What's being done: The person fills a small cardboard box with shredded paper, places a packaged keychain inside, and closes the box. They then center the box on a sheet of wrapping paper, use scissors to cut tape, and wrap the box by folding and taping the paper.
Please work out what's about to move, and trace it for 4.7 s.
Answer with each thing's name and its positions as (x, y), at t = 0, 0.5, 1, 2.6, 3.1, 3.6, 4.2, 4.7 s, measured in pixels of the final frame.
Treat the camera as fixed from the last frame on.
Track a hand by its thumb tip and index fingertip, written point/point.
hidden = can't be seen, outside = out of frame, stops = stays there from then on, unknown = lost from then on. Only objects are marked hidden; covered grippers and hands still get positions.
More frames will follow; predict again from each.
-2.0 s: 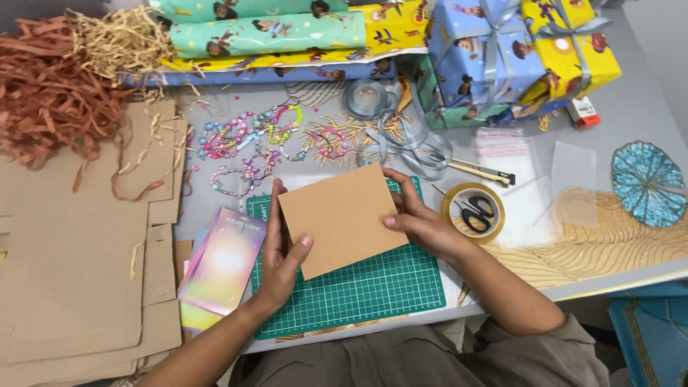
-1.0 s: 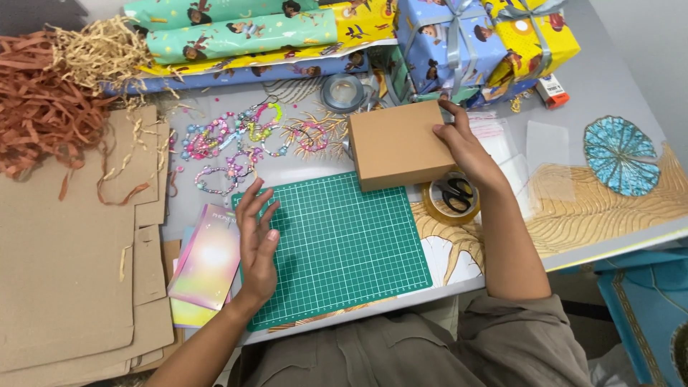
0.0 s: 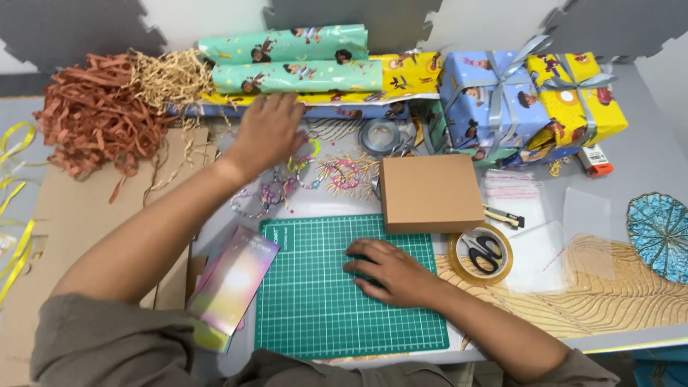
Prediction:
small brown cardboard box: (431, 193) (431, 193) (431, 193) (431, 193) (431, 193) (431, 193) (433, 186) (511, 179)
mint green patterned wrapping paper sheet with white back: (284, 45) (307, 40) (298, 110) (334, 250) (321, 222) (310, 210) (313, 205) (329, 216)
left hand: (308, 128)/(299, 105) (271, 47)/(271, 34) (261, 109)/(272, 104) (327, 347)/(322, 293) (292, 331)/(326, 320) (334, 369)/(323, 324) (341, 374)/(324, 326) (351, 380)/(337, 324)
right hand: (356, 281)/(346, 269) (364, 280)/(353, 267) (361, 270)/(350, 252) unknown

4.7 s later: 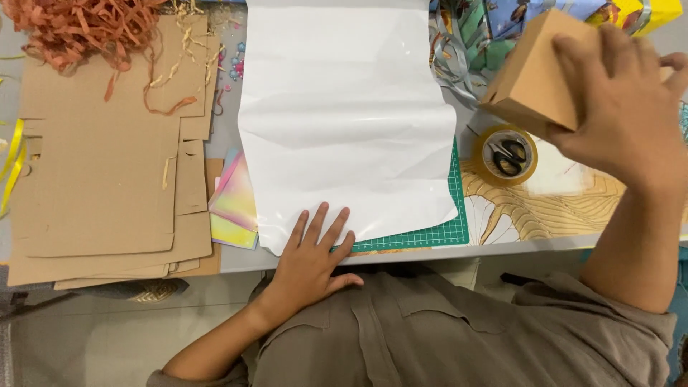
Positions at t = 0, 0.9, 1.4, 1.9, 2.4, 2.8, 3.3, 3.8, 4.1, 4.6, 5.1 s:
small brown cardboard box: (548, 77) (360, 133) (363, 129) (339, 77) (346, 62) stops
mint green patterned wrapping paper sheet with white back: (346, 120) (349, 184) (350, 185) (347, 146) (349, 138) (351, 117) stops
yellowish roll of clear tape: (505, 155) (505, 155) (505, 155) (505, 155) (513, 153) (427, 119) (357, 144) (361, 145) (343, 135) (346, 142) (351, 137)
left hand: (367, 283)/(353, 234) (359, 283)/(353, 245) (364, 285)/(369, 237) (363, 292)/(371, 240) (367, 294)/(376, 237) (356, 192)/(356, 161) (330, 155)/(346, 139) (345, 182)/(360, 148) (345, 186)/(347, 142) (354, 196)/(359, 153) (328, 158)/(320, 142)
right hand: (542, 128)/(560, 40) (364, 176)/(346, 129) (399, 174)/(388, 123) (364, 119)/(359, 69) (468, 171)/(494, 176) (438, 125)/(431, 125) (382, 130)/(363, 131) (382, 136)/(364, 124) (370, 171)/(373, 131) (361, 184)/(353, 177) (368, 164)/(371, 149)

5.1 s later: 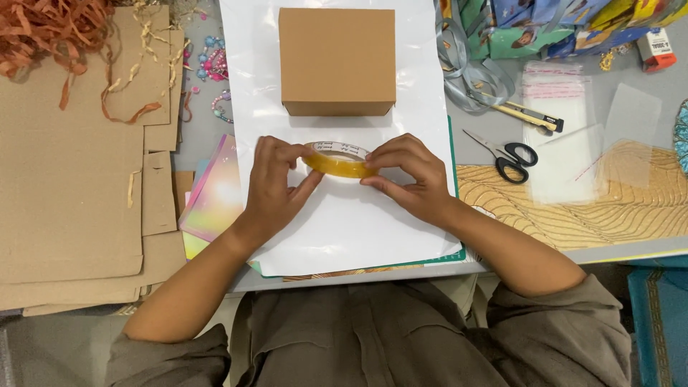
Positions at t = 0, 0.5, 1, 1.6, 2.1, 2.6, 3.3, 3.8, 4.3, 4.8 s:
yellowish roll of clear tape: (340, 160) (335, 158) (350, 168) (341, 159) (326, 157) (333, 162) (329, 163) (332, 168) (340, 171) (352, 180)
left hand: (321, 170)/(311, 155) (345, 205)/(347, 181) (349, 206)/(355, 167) (351, 207)/(354, 166) (349, 198)/(354, 171) (354, 206)/(357, 174) (353, 203)/(350, 166) (354, 209)/(353, 172) (352, 206)/(337, 149) (365, 190)/(360, 140)
right hand: (362, 180)/(364, 165) (365, 186)/(371, 170) (359, 190)/(360, 186) (368, 174)/(369, 158) (365, 170)/(365, 166) (373, 168)/(372, 171) (375, 160)/(367, 141) (365, 170)/(365, 164) (362, 149)/(368, 151) (367, 127)/(378, 133)

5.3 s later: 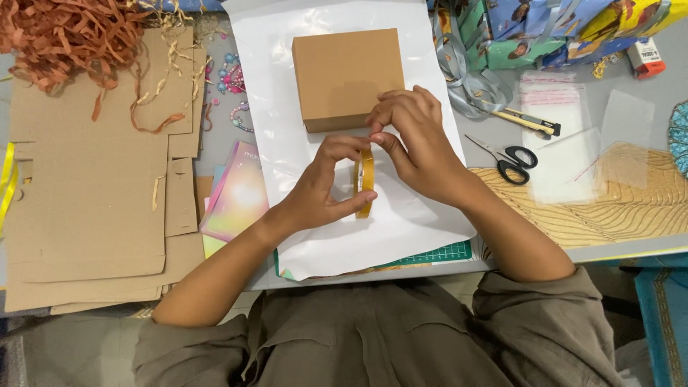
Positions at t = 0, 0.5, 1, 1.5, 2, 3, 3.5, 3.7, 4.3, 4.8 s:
yellowish roll of clear tape: (364, 181) (365, 182) (372, 174) (368, 168) (368, 171) (350, 174) (353, 179) stops
black-handled scissors: (505, 160) (505, 160) (507, 153) (507, 156) (491, 160) (402, 148) stops
left hand: (374, 196)/(361, 158) (377, 196)/(376, 153) (374, 193)/(373, 138) (365, 180)/(361, 128) (366, 186)/(364, 131) (354, 188)/(350, 131) (359, 198)/(356, 139) (359, 201)/(356, 141) (359, 203)/(356, 142) (360, 206)/(357, 145)
right hand: (372, 134)/(374, 134) (372, 131)/(377, 133) (517, 153)/(512, 142) (514, 170)/(515, 151) (497, 175)/(488, 140) (406, 176)/(400, 143) (403, 173)/(394, 146) (403, 176)/(393, 149) (404, 176)/(392, 150) (408, 167)/(388, 149)

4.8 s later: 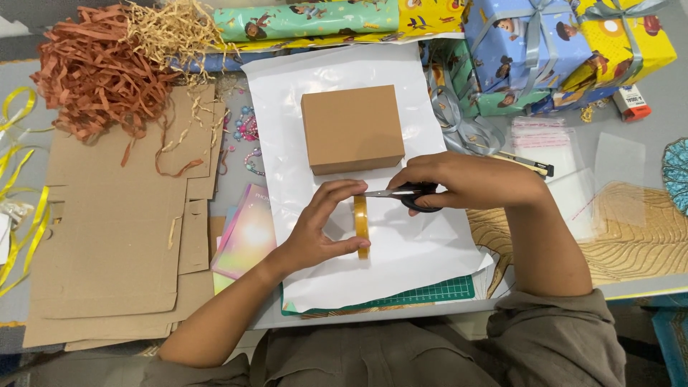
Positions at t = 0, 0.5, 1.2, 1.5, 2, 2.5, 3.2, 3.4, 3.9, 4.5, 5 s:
small brown cardboard box: (353, 129) (353, 129) (353, 129) (353, 129) (353, 129) (353, 129) (353, 129) (359, 126) (376, 172) (370, 165) (368, 165)
mint green patterned wrapping paper sheet with white back: (363, 178) (363, 178) (363, 178) (363, 178) (363, 178) (363, 178) (363, 178) (371, 182) (376, 223) (371, 187) (368, 186)
yellowish roll of clear tape: (361, 225) (367, 219) (381, 228) (424, 199) (502, 188) (503, 180) stops
black-handled scissors: (402, 195) (507, 183) (508, 198) stops
left hand: (368, 245)/(364, 189) (375, 239)/(358, 174) (387, 267)/(384, 206) (371, 241)/(356, 196) (347, 220)/(330, 180) (323, 195)/(295, 160) (333, 174)/(309, 137) (347, 126)/(328, 80) (369, 173)/(349, 106) (272, 123)/(321, 116) (338, 178)/(336, 118)
right hand: (412, 209)/(393, 192) (509, 197)/(508, 187) (391, 211)/(377, 194) (446, 185)/(444, 171) (516, 169)/(529, 166) outside (400, 326)/(392, 300) (419, 265)/(400, 269) (401, 230)/(400, 219) (393, 187)/(382, 156) (390, 183)/(383, 163)

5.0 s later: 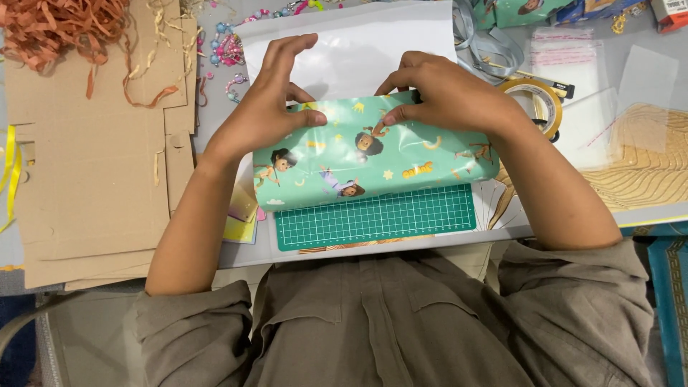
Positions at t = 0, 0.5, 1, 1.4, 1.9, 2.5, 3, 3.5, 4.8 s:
small brown cardboard box: (360, 103) (356, 116) (340, 117) (336, 134) (346, 130) (358, 128) (354, 117) (345, 119) (354, 121)
mint green patterned wrapping paper sheet with white back: (360, 129) (347, 137) (348, 136) (343, 148) (355, 143) (358, 141) (354, 134) (349, 128) (350, 128)
left hand: (324, 120)/(319, 42) (310, 95)/(299, 35) (332, 99)/(332, 24) (324, 92)/(326, 15) (350, 165)/(345, 80) (342, 150)/(343, 83) (337, 131)/(329, 57) (390, 184)/(396, 137) (394, 185)/(392, 140)
right hand: (386, 124)/(378, 100) (369, 204)/(356, 161) (364, 207)/(358, 129) (364, 221)/(352, 142) (375, 214)/(362, 113) (377, 166)/(375, 113) (379, 152)/(367, 105) (396, 139)/(375, 92) (390, 137)/(384, 125)

